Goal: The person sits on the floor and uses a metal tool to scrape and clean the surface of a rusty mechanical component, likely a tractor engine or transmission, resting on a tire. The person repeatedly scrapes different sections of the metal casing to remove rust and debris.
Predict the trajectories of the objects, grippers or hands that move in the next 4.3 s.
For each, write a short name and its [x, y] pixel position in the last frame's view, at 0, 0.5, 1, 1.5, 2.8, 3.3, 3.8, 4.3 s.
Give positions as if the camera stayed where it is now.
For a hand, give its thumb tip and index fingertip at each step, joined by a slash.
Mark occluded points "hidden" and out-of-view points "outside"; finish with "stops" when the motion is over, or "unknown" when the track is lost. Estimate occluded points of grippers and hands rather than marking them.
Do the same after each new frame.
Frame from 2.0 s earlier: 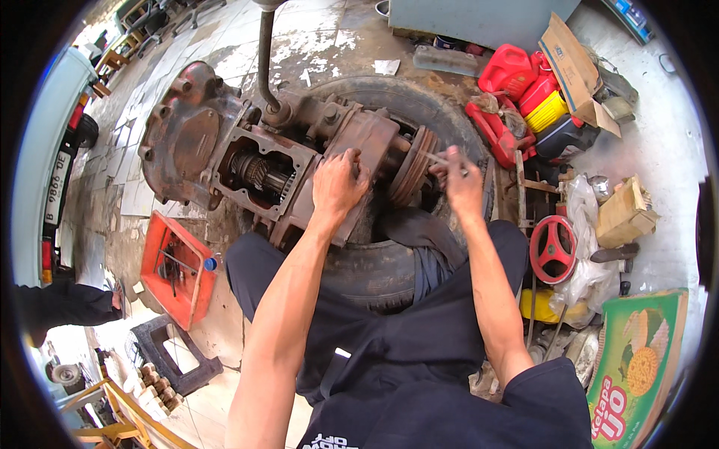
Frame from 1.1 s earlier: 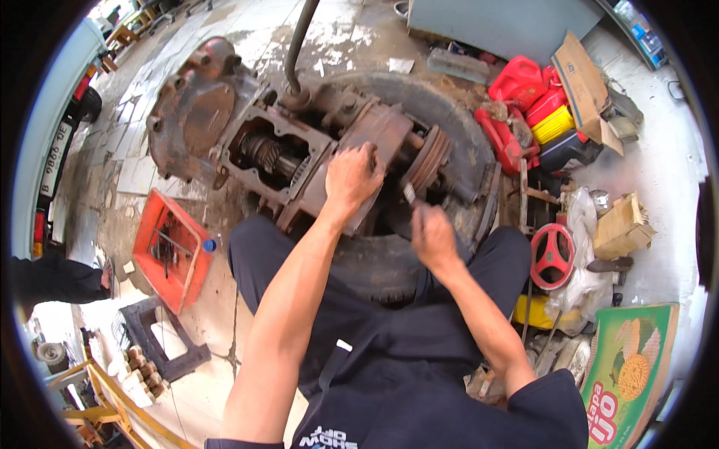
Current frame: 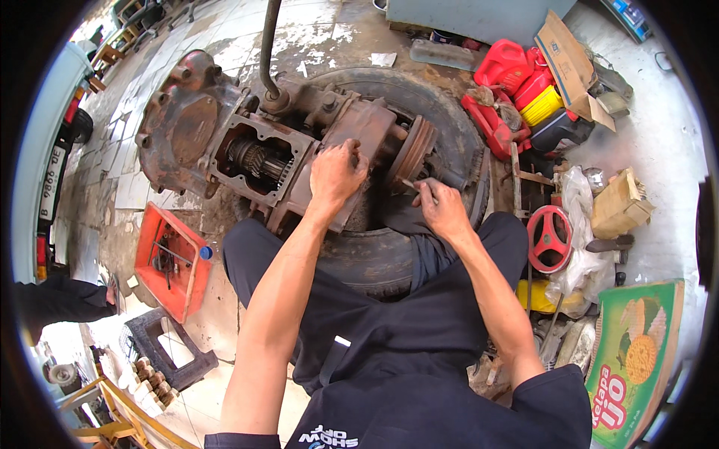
thin metal scraper tool: [418, 190] [404, 208] [415, 208] [417, 190] [379, 232] [405, 191] [451, 148] [440, 164]
right hand: [425, 179]/[420, 178] [406, 210]/[407, 200] [417, 204]/[414, 202] [415, 199]/[412, 190] [382, 221]/[384, 222] [414, 186]/[411, 178] [444, 142]/[444, 142] [431, 155]/[431, 151]

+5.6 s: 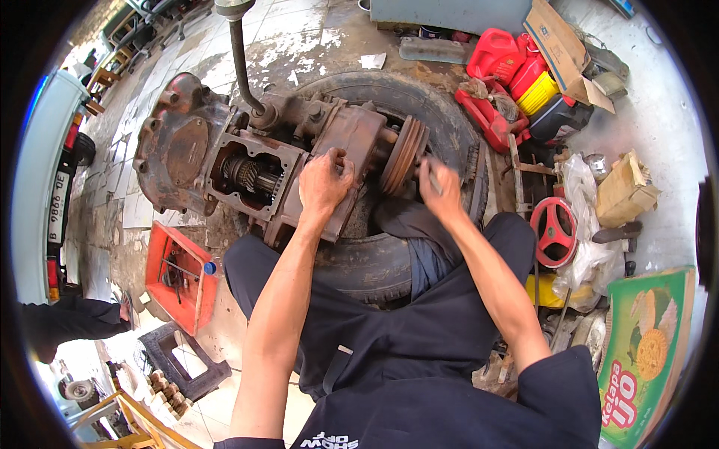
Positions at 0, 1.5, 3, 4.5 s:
thin metal scraper tool: [431, 175] [413, 221] [413, 190] [452, 138]
left hand: [348, 162]/[341, 154] [353, 227]/[351, 200] [342, 255]/[337, 214] [351, 247]/[345, 202]
right hand: [425, 159]/[423, 164] [403, 205]/[403, 202] [400, 183]/[397, 182] [438, 129]/[429, 137]

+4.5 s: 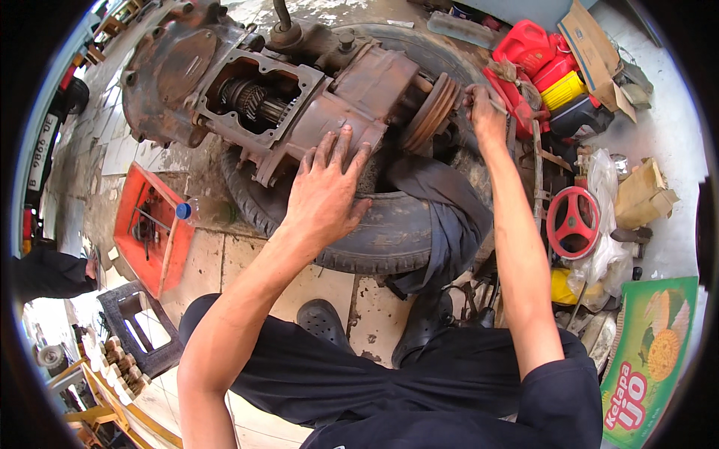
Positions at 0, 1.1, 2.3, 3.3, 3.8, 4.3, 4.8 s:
thin metal scraper tool: [488, 101] [488, 128] [430, 171] [403, 172] [398, 172] [394, 162] [414, 137]
right hand: [474, 88]/[462, 97] [463, 112]/[461, 112] [421, 155]/[426, 157] [401, 161]/[407, 155] [391, 170]/[392, 163] [390, 154]/[389, 149] [412, 133]/[413, 125]

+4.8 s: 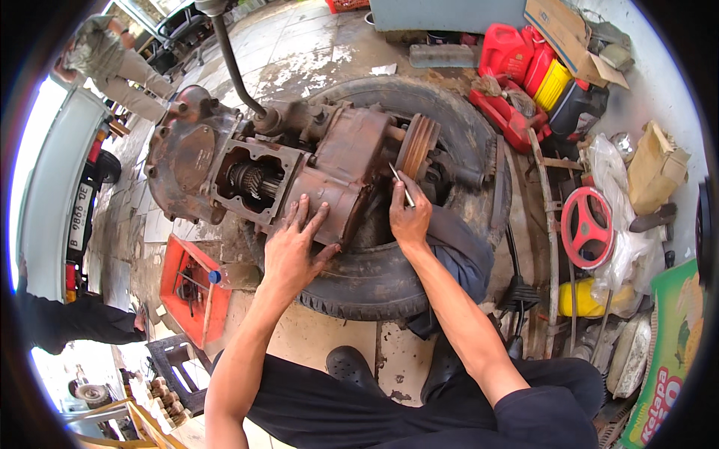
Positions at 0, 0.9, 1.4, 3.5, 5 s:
thin metal scraper tool: [402, 185] [386, 195] [399, 206] [419, 216] [361, 166]
left hand: [336, 247]/[327, 202] [334, 247]/[325, 202] [333, 247]/[323, 202] [351, 264]/[338, 263] [364, 232]/[294, 203]
right hand: [398, 182]/[400, 173] [379, 191]/[386, 173] [389, 199]/[386, 192] [408, 205]/[396, 214] [348, 160]/[352, 163]

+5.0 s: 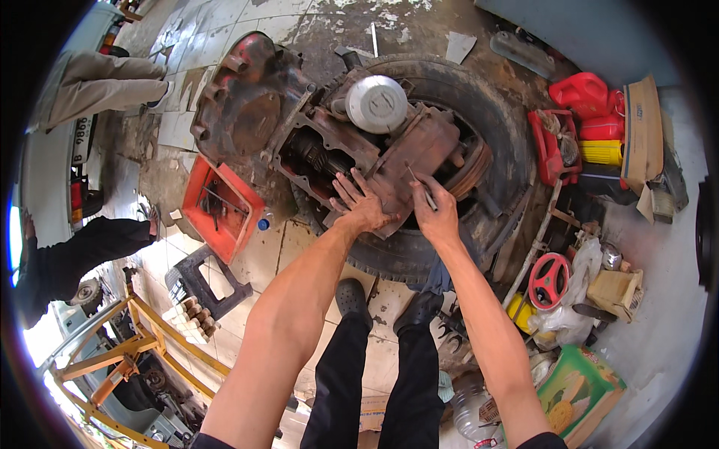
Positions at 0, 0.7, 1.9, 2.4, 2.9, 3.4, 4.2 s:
thin metal scraper tool: [424, 190] [410, 158] [413, 156] [443, 153] [480, 151] [480, 147] [406, 125]
left hand: [403, 219]/[348, 171] [406, 216]/[355, 172] [399, 224]/[357, 176] [406, 219]/[358, 173] [405, 221]/[360, 174] [406, 221]/[357, 173] [382, 180]/[350, 158]
right hand: [416, 184]/[416, 177] [400, 150]/[404, 149] [401, 151]/[397, 152] [390, 130]/[389, 128] [465, 136]/[453, 137] [454, 134]/[445, 139] [388, 114]/[386, 125]

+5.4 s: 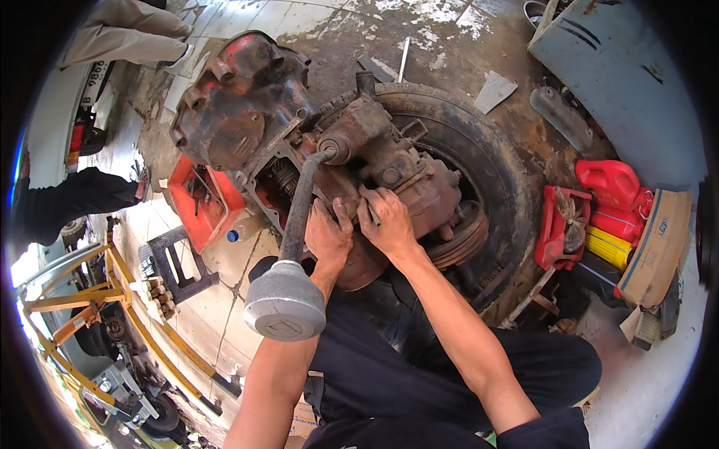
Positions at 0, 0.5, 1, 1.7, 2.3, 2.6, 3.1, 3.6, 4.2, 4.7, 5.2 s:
thin metal scraper tool: [371, 210] [372, 215] [362, 200] [401, 187] [367, 212] [371, 214] [378, 218] [384, 234] [367, 186] [375, 190] [359, 171]
left hand: [338, 199]/[325, 204] [339, 200]/[324, 204] [338, 199]/[326, 205] [326, 209]/[328, 207] [335, 206]/[330, 209] [346, 210]/[333, 201] [354, 215]/[339, 200] [338, 227]/[307, 158] [330, 196]/[291, 158] [331, 206]/[295, 159] [330, 188]/[295, 136]
right hand: [362, 203]/[364, 195] [370, 212]/[369, 200] [352, 192]/[355, 188] [387, 183]/[385, 187] [358, 203]/[357, 191] [372, 211]/[374, 205] [370, 207]/[371, 192] [377, 230]/[378, 221] [361, 177]/[362, 173] [368, 185]/[369, 177] [346, 168]/[348, 157]

